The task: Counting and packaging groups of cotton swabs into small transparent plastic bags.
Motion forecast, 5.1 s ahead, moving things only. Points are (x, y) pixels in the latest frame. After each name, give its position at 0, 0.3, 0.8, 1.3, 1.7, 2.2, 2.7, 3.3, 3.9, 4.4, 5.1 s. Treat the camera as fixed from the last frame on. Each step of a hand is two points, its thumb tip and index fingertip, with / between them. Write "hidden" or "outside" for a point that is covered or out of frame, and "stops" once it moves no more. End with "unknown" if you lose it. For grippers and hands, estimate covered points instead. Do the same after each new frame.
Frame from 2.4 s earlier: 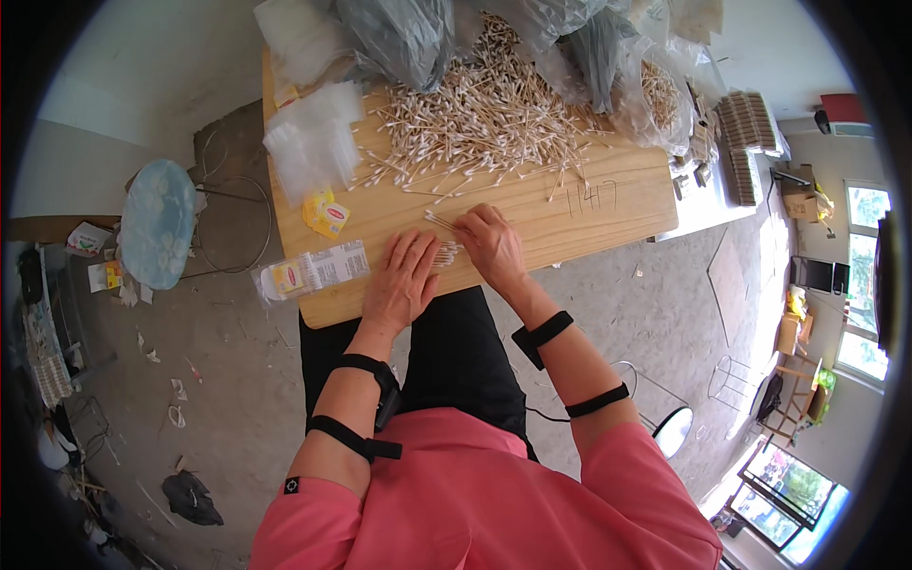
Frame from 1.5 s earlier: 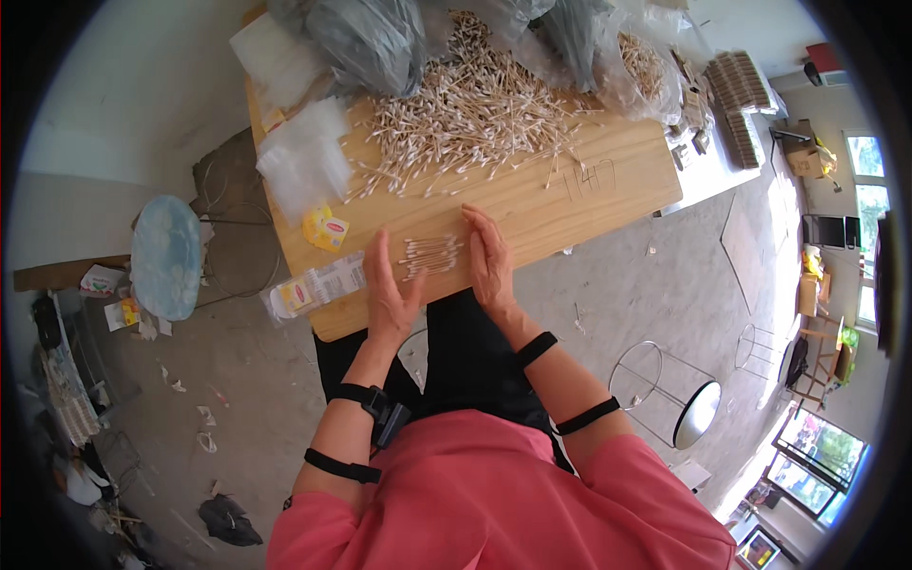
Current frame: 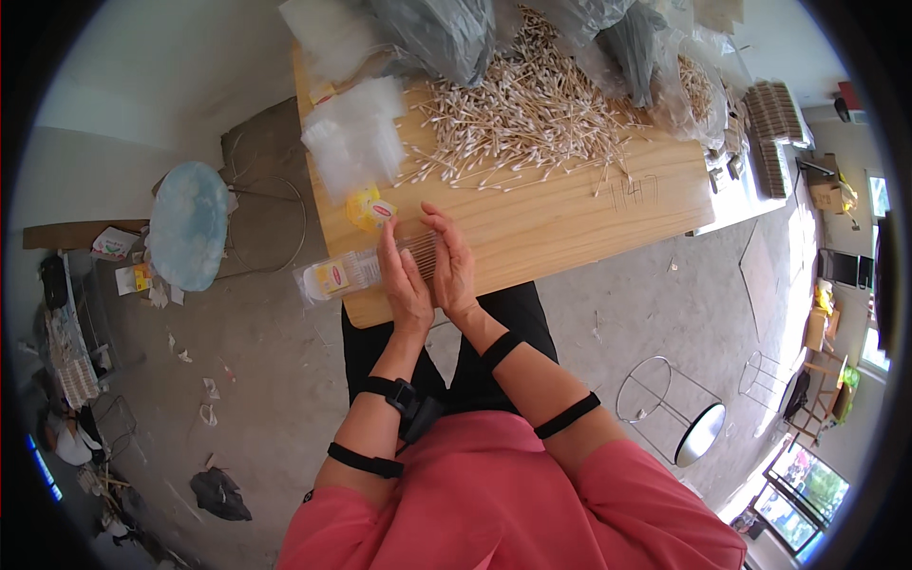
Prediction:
bunch of cotton swabs: (420, 256) (408, 261) (404, 259) (404, 258) (409, 254) (391, 259) (377, 264) (373, 262) (365, 266) (337, 273) (333, 276)
left hand: (407, 247)/(393, 215) (382, 283)/(354, 250) (421, 294)/(398, 253) (407, 281)/(392, 238) (388, 302)/(331, 257) (386, 306)/(343, 256) unknown
right hand: (441, 232)/(426, 216) (446, 256)/(436, 226) (411, 271)/(410, 228) (425, 266)/(412, 233) (435, 265)/(419, 232) (413, 273)/(399, 238) (400, 278)/(384, 243) (389, 278)/(372, 244) (394, 243)/(380, 224) (365, 253)/(351, 232) (519, 206)/(522, 199)

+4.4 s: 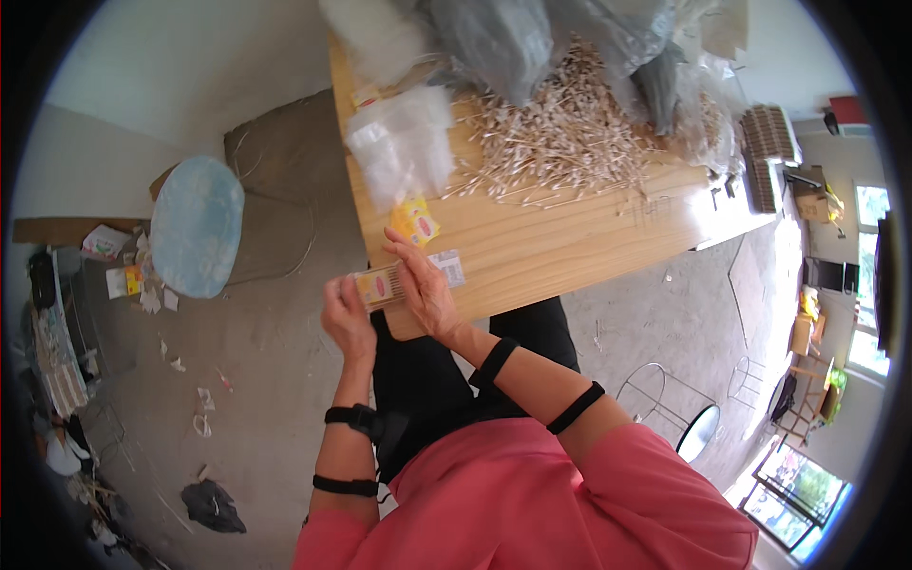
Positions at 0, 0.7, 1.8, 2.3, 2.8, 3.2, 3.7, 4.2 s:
left hand: (347, 278)/(349, 284) (489, 223)/(492, 216) (484, 274)/(486, 253) (497, 276)/(493, 243) (496, 282)/(498, 255) (495, 282)/(498, 256) unknown
right hand: (409, 263)/(398, 241) (555, 223)/(558, 216) (497, 237)/(498, 231) (520, 197)/(534, 198) (545, 180)/(547, 175) (544, 219)/(543, 213) (530, 233)/(532, 228) (524, 243)/(528, 237)

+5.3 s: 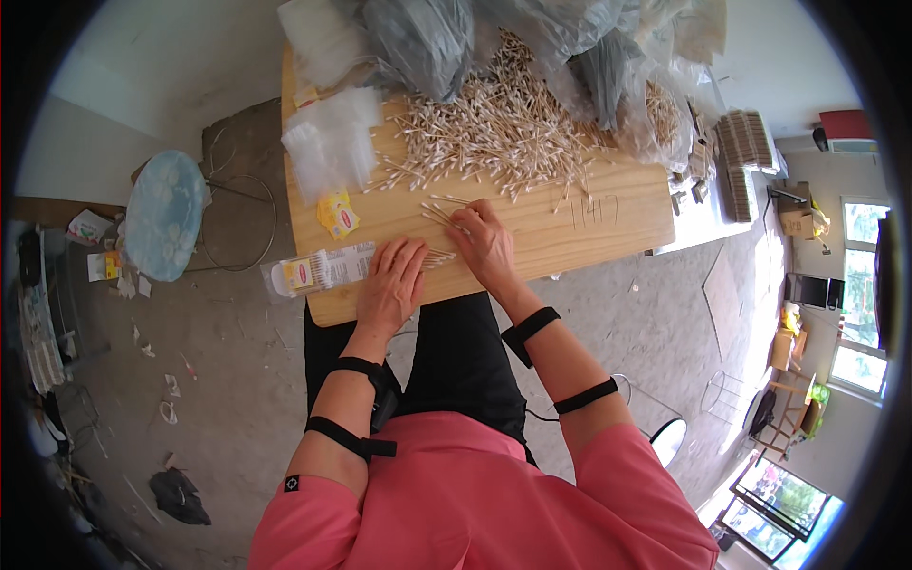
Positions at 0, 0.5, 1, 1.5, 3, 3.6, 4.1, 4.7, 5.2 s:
bunch of cotton swabs: (430, 259) (430, 260) (431, 262) (429, 263) (428, 263) (428, 262) (427, 253) (418, 251) (373, 261)
left hand: (419, 274)/(425, 247) (419, 275)/(424, 247) (420, 276)/(424, 241) (419, 275)/(423, 240) (421, 276)/(423, 242) (421, 277)/(423, 242) (427, 273)/(408, 223) (407, 238)/(393, 209) (354, 255)/(340, 224)
right hand: (452, 229)/(456, 221) (452, 225)/(456, 222) (461, 220)/(465, 213) (444, 241)/(446, 237) (438, 195)/(442, 192) (453, 220)/(456, 218) (460, 231)/(457, 223) (443, 234)/(433, 218) (400, 244)/(388, 224)

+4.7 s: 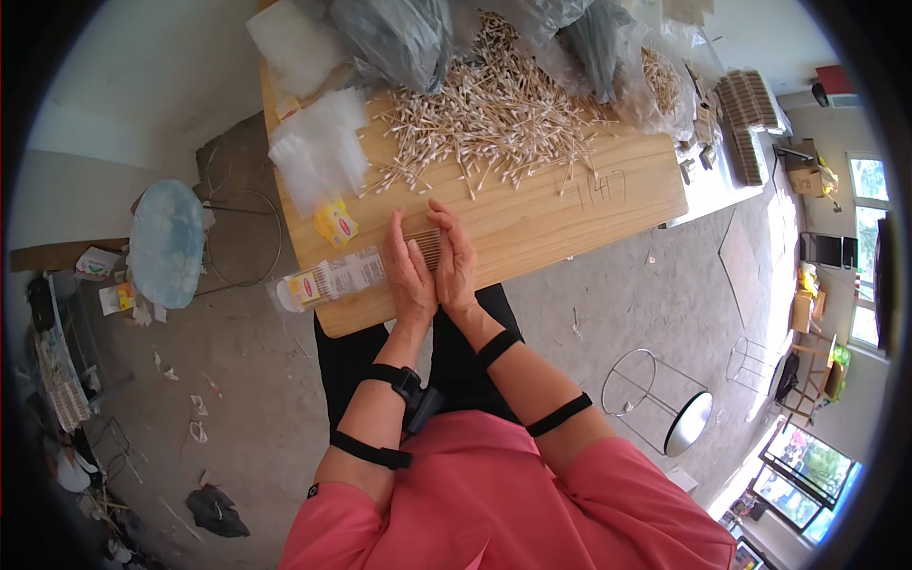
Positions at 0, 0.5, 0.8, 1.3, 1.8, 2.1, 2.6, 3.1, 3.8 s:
bunch of cotton swabs: (423, 251) (378, 266) (372, 269) (378, 262) (382, 262) (364, 267) (354, 270) (357, 267) (328, 280)
left hand: (411, 240)/(393, 211) (359, 263)/(340, 232) (376, 331)/(344, 294) (395, 304)/(368, 251) (361, 309)/(315, 263) (358, 312)/(316, 266) (356, 315)/(316, 268) unknown
right hand: (448, 230)/(436, 215) (404, 246)/(390, 227) (393, 286)/(385, 245) (390, 278)/(380, 241) (394, 277)/(381, 241) (381, 282)/(367, 246) (368, 287)/(352, 252) (365, 284)/(350, 252) (349, 265)/(333, 245)

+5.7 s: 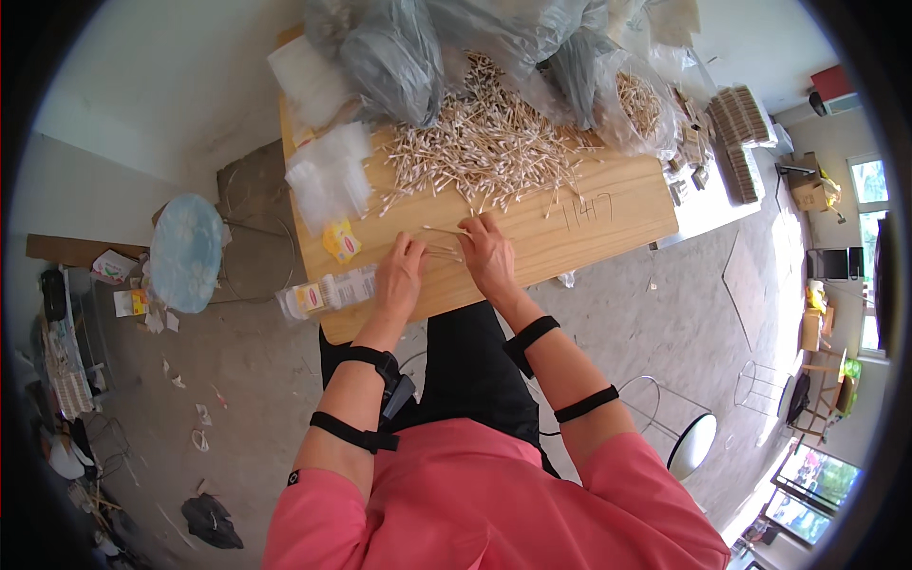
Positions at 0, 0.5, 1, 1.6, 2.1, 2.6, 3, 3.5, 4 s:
bunch of cotton swabs: (442, 249) (432, 279) (434, 278) (442, 282) stops
left hand: (424, 255)/(422, 250) (420, 292)/(417, 275) (435, 292)/(431, 265) stops
right hand: (459, 234)/(462, 228) (466, 236)/(472, 237) (474, 243)/(480, 242) (462, 232)/(468, 229) (497, 240)/(497, 221) (489, 236)/(490, 231) (489, 236)/(494, 231) (465, 239)/(470, 235) (451, 244)/(453, 242)

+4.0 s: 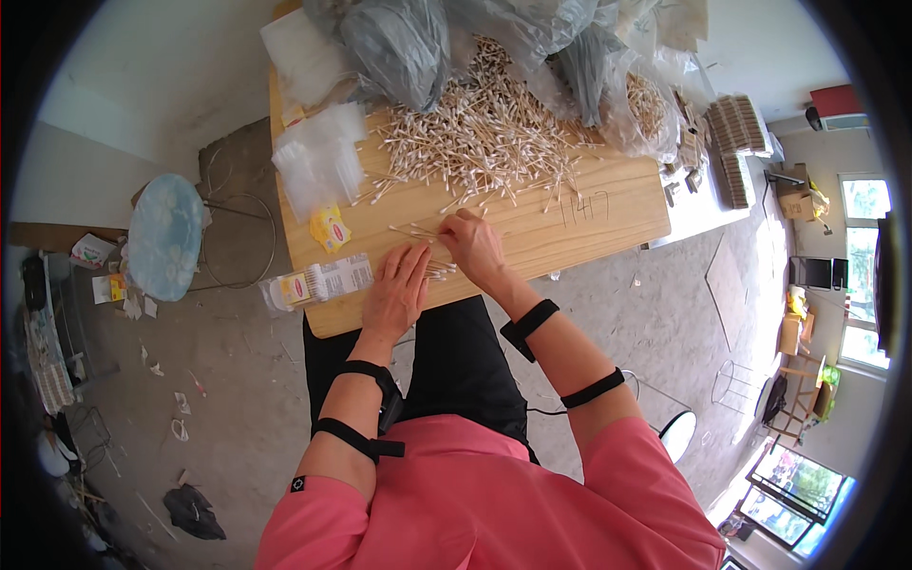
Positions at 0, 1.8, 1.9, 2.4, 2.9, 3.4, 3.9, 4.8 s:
bunch of cotton swabs: (433, 269) (433, 268) (432, 268) (429, 267) (430, 266) (433, 266) (427, 260) (407, 261)
left hand: (425, 282)/(427, 250) (428, 282)/(420, 241) (428, 281)/(420, 242) (429, 281)/(419, 242) (430, 280)/(419, 242) (429, 282)/(420, 242) (428, 284)/(401, 233) (401, 284)/(373, 239)
right hand: (443, 235)/(445, 232) (468, 215)/(462, 206) (468, 198)/(463, 193) (454, 225)/(456, 214) (467, 227)/(470, 221) (459, 227)/(459, 221) (440, 237)/(438, 232) (425, 248)/(428, 245)

